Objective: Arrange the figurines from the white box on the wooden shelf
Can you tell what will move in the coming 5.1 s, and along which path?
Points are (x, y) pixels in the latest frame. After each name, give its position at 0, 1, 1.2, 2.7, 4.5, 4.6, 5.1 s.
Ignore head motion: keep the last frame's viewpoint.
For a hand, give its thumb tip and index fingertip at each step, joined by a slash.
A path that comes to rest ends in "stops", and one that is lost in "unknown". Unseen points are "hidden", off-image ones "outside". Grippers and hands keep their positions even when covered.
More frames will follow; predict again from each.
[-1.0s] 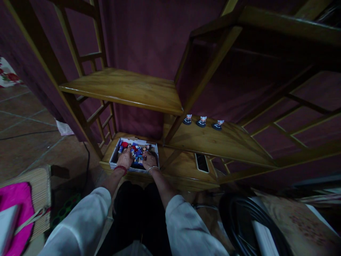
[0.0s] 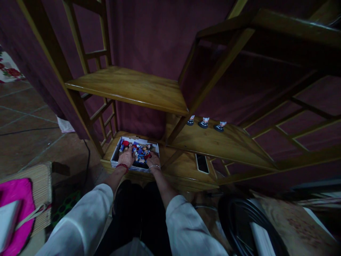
small blue and white figurine: hidden (141, 154) (145, 155) (147, 156) stops
left hand: (134, 153)/(134, 147) (137, 156)/(138, 152) (137, 157)/(138, 153) (124, 152)/(122, 147) unknown
right hand: (150, 158)/(148, 154) (141, 158)/(140, 152) (145, 156)/(146, 153) stops

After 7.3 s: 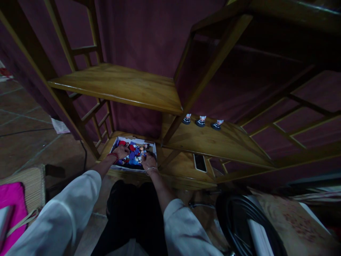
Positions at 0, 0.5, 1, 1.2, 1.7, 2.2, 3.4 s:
small blue and white figurine: (144, 156) (139, 158) stops
right hand: (143, 156)/(143, 155) (144, 156)/(145, 154) (144, 158)/(142, 154) (142, 159)/(140, 158) (140, 160)/(139, 158) (138, 162)/(137, 155) (137, 160)/(138, 157)

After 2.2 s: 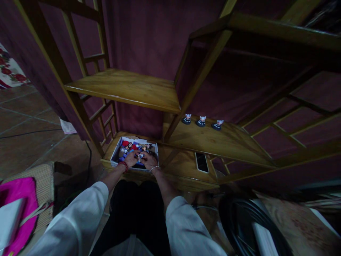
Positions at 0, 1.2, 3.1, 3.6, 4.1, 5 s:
left hand: (138, 158)/(141, 151) (139, 155)/(140, 155) (134, 158)/(136, 157) (131, 153)/(132, 153) (130, 154)/(131, 154) (134, 163)/(138, 158)

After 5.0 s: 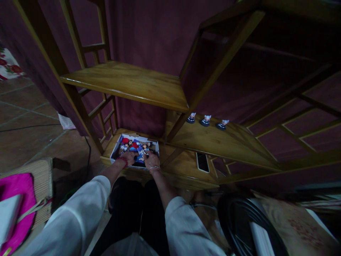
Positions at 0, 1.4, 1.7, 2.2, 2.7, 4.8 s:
left hand: (134, 161)/(138, 157) (136, 161)/(138, 159) (135, 158)/(137, 157) (131, 154)/(133, 149) (133, 151)/(135, 150) (135, 156)/(137, 152)

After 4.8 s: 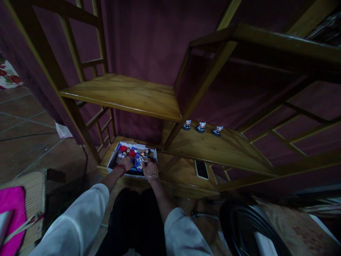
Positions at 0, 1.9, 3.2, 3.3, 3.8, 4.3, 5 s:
small blue and white figurine: (144, 163) (145, 161) (144, 164) (144, 164) (143, 169) stops
round blue figurine base: hidden hidden (138, 176) (138, 177) (142, 183) (139, 180) (138, 178)
right hand: (143, 161)/(145, 160) (144, 160)/(144, 159) (144, 165)/(145, 161) (145, 165)/(145, 162) (144, 168)/(144, 162) stops

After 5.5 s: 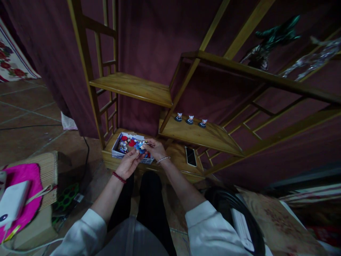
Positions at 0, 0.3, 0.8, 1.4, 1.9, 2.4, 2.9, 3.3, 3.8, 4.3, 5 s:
small blue and white figurine: (142, 145) (141, 146) (143, 145) (141, 147) (141, 149) stops
left hand: (141, 151)/(142, 148) (139, 154)/(140, 152) stops
right hand: (143, 145)/(143, 142) (142, 148)/(141, 144) (142, 147)/(141, 143) (142, 150)/(140, 146) (140, 151)/(139, 148) stops

